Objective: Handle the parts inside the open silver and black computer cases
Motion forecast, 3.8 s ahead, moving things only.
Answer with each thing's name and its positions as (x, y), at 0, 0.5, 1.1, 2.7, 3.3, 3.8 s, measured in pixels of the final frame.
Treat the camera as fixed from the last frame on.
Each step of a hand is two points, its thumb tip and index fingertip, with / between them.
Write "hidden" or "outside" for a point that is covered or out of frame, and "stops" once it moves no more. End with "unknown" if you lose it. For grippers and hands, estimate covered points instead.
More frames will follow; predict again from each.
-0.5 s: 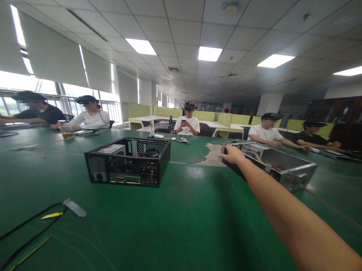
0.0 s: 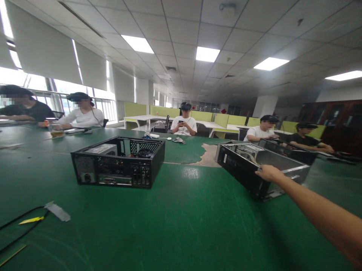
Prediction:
silver open computer case: (261, 169) (287, 208) (276, 230) (273, 211) (262, 167) hidden
black open computer case: (120, 162) (120, 162) (120, 162) (120, 162) (126, 162) (135, 173)
right hand: (257, 173)/(261, 173) (254, 232)/(256, 232) (246, 219)/(244, 212) (270, 229)/(272, 229) (254, 162)/(259, 164) unknown

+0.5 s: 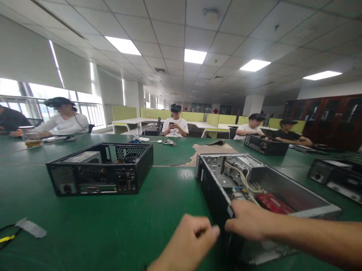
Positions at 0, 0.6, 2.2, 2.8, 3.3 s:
silver open computer case: (257, 199) (251, 220) (247, 203) (244, 163) hidden
black open computer case: (103, 169) (103, 169) (103, 169) (109, 170) (116, 180)
left hand: (219, 216)/(215, 235) (213, 230)/(197, 237) (199, 192)/(195, 183) (137, 168)/(133, 163) (157, 181)/(149, 181)
right hand: (228, 225)/(232, 225) (226, 213)/(224, 207) (244, 220)/(247, 220) (237, 159)/(242, 161) unknown

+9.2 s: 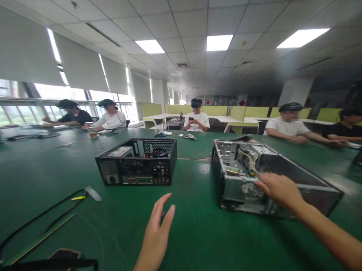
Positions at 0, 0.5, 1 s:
silver open computer case: (269, 179) (261, 156) (261, 156)
black open computer case: (137, 161) (137, 160) (150, 183)
left hand: (173, 209)/(173, 197) (171, 163)/(166, 157) (207, 194)/(193, 186)
right hand: (256, 181)/(262, 183) (276, 172)/(280, 161) (277, 189)/(273, 177)

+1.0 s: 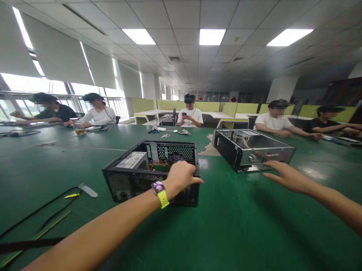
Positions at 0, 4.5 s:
black open computer case: (153, 173) (132, 159)
left hand: (204, 183)/(191, 177) (224, 207)/(226, 201)
right hand: (265, 177)/(262, 167) (230, 207)/(230, 206)

